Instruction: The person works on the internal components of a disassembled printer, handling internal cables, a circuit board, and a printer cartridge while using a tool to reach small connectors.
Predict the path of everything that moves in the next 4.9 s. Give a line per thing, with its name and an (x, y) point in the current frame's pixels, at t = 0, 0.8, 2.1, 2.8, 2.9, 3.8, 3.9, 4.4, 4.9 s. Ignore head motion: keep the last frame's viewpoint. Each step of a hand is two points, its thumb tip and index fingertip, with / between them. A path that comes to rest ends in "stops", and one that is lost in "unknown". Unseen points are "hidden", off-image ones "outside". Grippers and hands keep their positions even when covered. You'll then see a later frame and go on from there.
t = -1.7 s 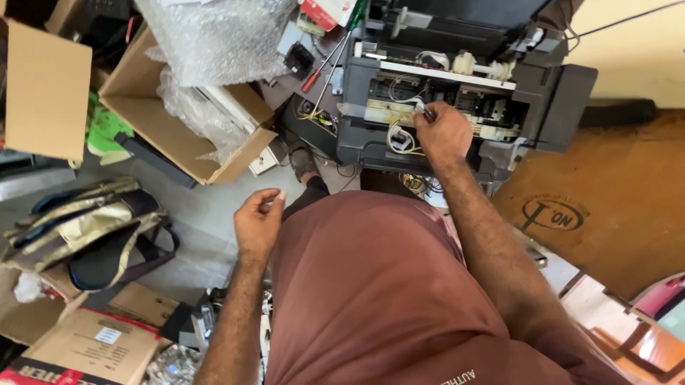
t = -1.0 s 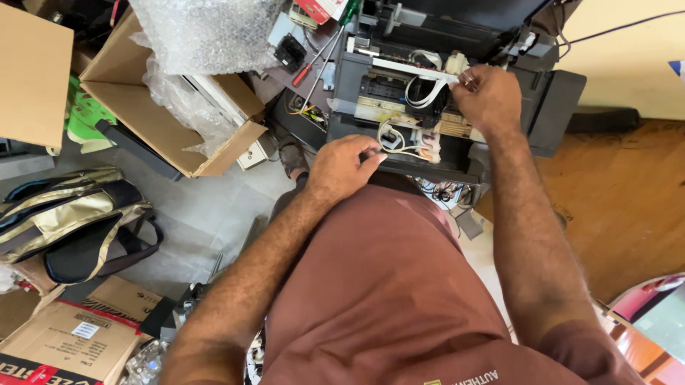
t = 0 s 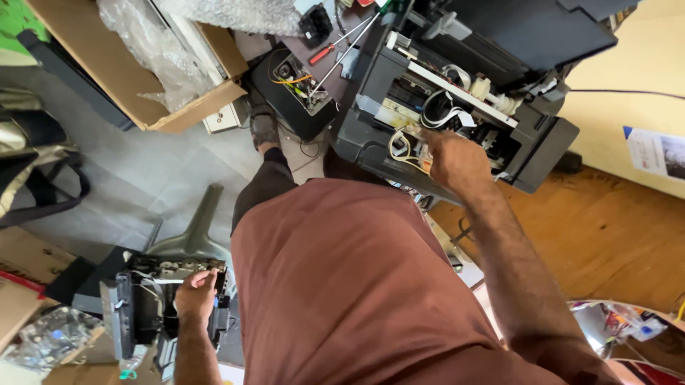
left hand: (213, 270)/(209, 271) (230, 280)/(227, 279) (239, 278)/(237, 279) (241, 282)/(239, 283) (242, 282)/(239, 283) (245, 280)/(242, 281) stops
right hand: (440, 150)/(425, 130) (425, 117)/(422, 115) (429, 110)/(426, 108) (422, 107)/(419, 108) (425, 109)/(421, 107) (429, 109)/(430, 112) (430, 106)/(434, 108) (429, 97)/(426, 101) (433, 98)/(439, 99)

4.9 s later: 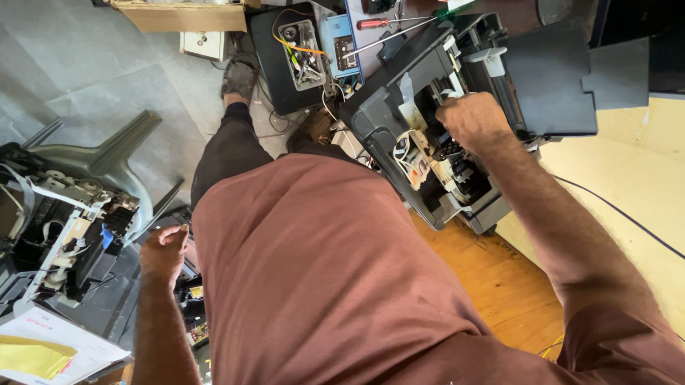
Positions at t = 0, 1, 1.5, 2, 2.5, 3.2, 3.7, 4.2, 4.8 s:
left hand: (187, 228)/(180, 229) (191, 229)/(183, 230) (189, 230)/(182, 231) (190, 229)/(183, 229) (190, 230)/(182, 232) (188, 226)/(180, 226) (190, 225)/(180, 226) (185, 226)/(177, 226) (185, 201)/(178, 197)
right hand: (452, 120)/(455, 123) (451, 127)/(463, 129) (450, 128)/(460, 131) (448, 130)/(456, 137) (450, 127)/(449, 127) (453, 135)/(460, 139) (456, 137)/(449, 135) (452, 133)/(444, 128) (450, 124)/(456, 122)

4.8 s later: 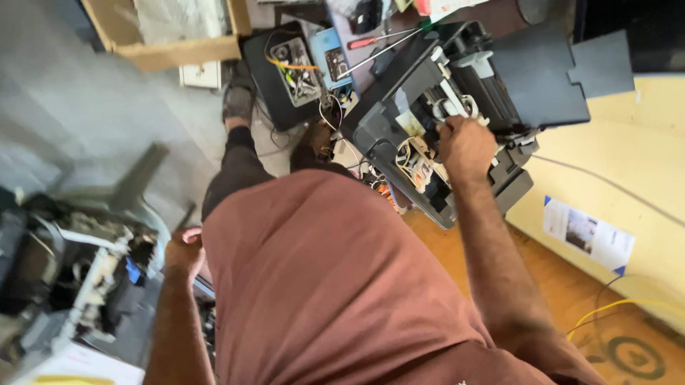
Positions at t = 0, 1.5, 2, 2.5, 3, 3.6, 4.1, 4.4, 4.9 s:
metal tweezers: hidden (429, 139) (430, 139) (431, 137) (428, 136) (435, 135) (459, 179) (456, 168) hidden
black printer cartridge carriage: (449, 120) (446, 145) (446, 145) (446, 145) (446, 145) (446, 145) (446, 145) (446, 145) (429, 149)
white ribbon cable: (449, 104) (449, 104) (449, 104) (449, 104) (449, 104) (449, 104) (449, 104) (449, 104) (437, 137)
left hand: (206, 235)/(200, 231) (142, 110)/(123, 102) (165, 109)/(148, 103) (164, 113)/(146, 106) (159, 112)/(141, 105) (158, 114)/(142, 108) (297, 130)/(294, 121) (405, 174)/(412, 158) (418, 167)/(420, 132)
right hand: (441, 126)/(447, 123) (430, 129)/(431, 133) (432, 130)/(431, 134) (432, 127)/(433, 132) (429, 127)/(426, 138) (435, 126)/(440, 127) (457, 182)/(460, 181) (456, 179)/(460, 173) (447, 161)/(445, 156)

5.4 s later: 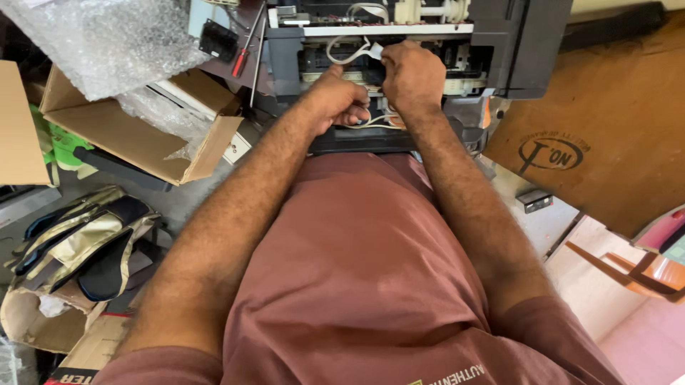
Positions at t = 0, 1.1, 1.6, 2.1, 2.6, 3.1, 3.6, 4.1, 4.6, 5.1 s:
black printer cartridge carriage: (371, 68) (388, 57) (363, 57) (372, 68) stops
white ribbon cable: (361, 51) (371, 44) (360, 32) (339, 48) (340, 46) (358, 50) (355, 46) (359, 49) stops
left hand: (363, 97)/(335, 66) (350, 77)/(353, 70) (328, 88)/(340, 62) (198, 239)/(192, 232) (274, 285)/(270, 283) (273, 281)/(270, 279) (279, 279)/(276, 279) (280, 283)/(277, 281) (284, 279)/(281, 278) (283, 276)/(279, 274)
right hand: (386, 58)/(384, 56) (421, 107)/(425, 94) (376, 54)/(368, 51) (367, 65)/(352, 63) (366, 57)/(346, 63) (384, 64)/(361, 65) (385, 59)/(355, 62) (382, 66)/(371, 65) (378, 63)/(365, 69) (379, 58)/(364, 66)

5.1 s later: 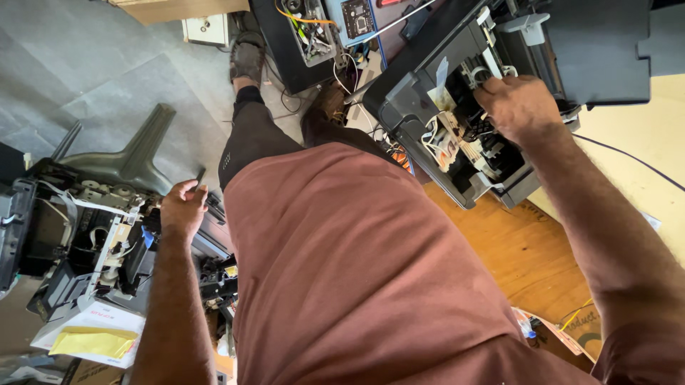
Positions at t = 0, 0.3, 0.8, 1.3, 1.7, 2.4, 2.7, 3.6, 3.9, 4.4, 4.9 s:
metal tweezers: hidden hidden hidden hidden (508, 119) (511, 178) (483, 162) hidden hidden hidden hidden
black printer cartridge carriage: (477, 98) (477, 98) (477, 98) (477, 98) (477, 98) (477, 98) (477, 98) (466, 74) (478, 81) (489, 106) (455, 73)
white ribbon cable: (481, 76) (476, 81) (474, 83) (479, 77) (489, 69) (489, 69) (489, 69) (471, 50) (484, 59) (489, 81) (459, 51)
left hand: (207, 188)/(196, 182) (205, 188)/(194, 182) (203, 189)/(192, 184) (196, 188)/(184, 182) (179, 178)/(169, 171) (379, 51)/(372, 7) (382, 50)/(362, 7) (412, 100)/(379, 25) (418, 100)/(373, 21) (414, 101)/(368, 13) (408, 104)/(364, 17)
right hand: (496, 101)/(478, 93) (494, 110)/(476, 99) (482, 113)/(472, 96) (497, 96)/(483, 87) (523, 131)/(527, 127) (513, 193)/(512, 189) (485, 171)/(486, 167) (476, 67)/(512, 84) (487, 75)/(522, 92) (491, 93)/(525, 114) (470, 87)/(502, 100)

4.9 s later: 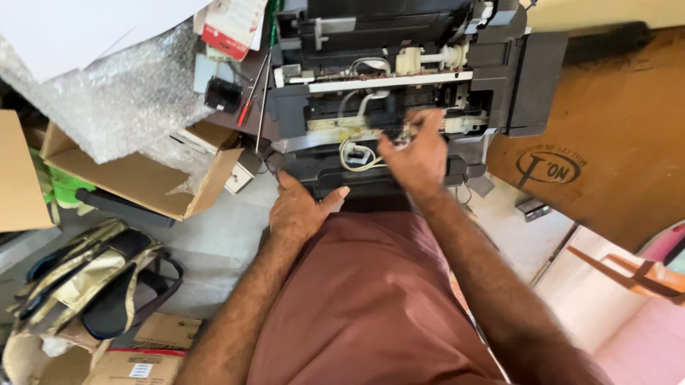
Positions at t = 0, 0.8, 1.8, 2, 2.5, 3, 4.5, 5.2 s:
black printer cartridge carriage: (383, 111) (340, 125) (358, 133) (336, 134) (322, 124) (325, 117) (374, 135) (335, 148)
white ribbon cable: (365, 102) (324, 131) (338, 136) (316, 135) (307, 121) (310, 112) (356, 136) (316, 152)
left hand: (345, 193)/(275, 172) (340, 197)/(278, 179) (349, 199)/(276, 179) (349, 203)/(280, 185) (351, 201)/(272, 177) (353, 197)/(273, 174) (353, 198)/(282, 180) (352, 201)/(287, 191)
right hand: (382, 133)/(417, 116) (434, 170)/(440, 162) (371, 149)/(380, 120) (353, 151)/(361, 118) (341, 147)/(343, 117) (353, 121)/(358, 107) (382, 123)/(388, 116) (436, 116)/(435, 102)

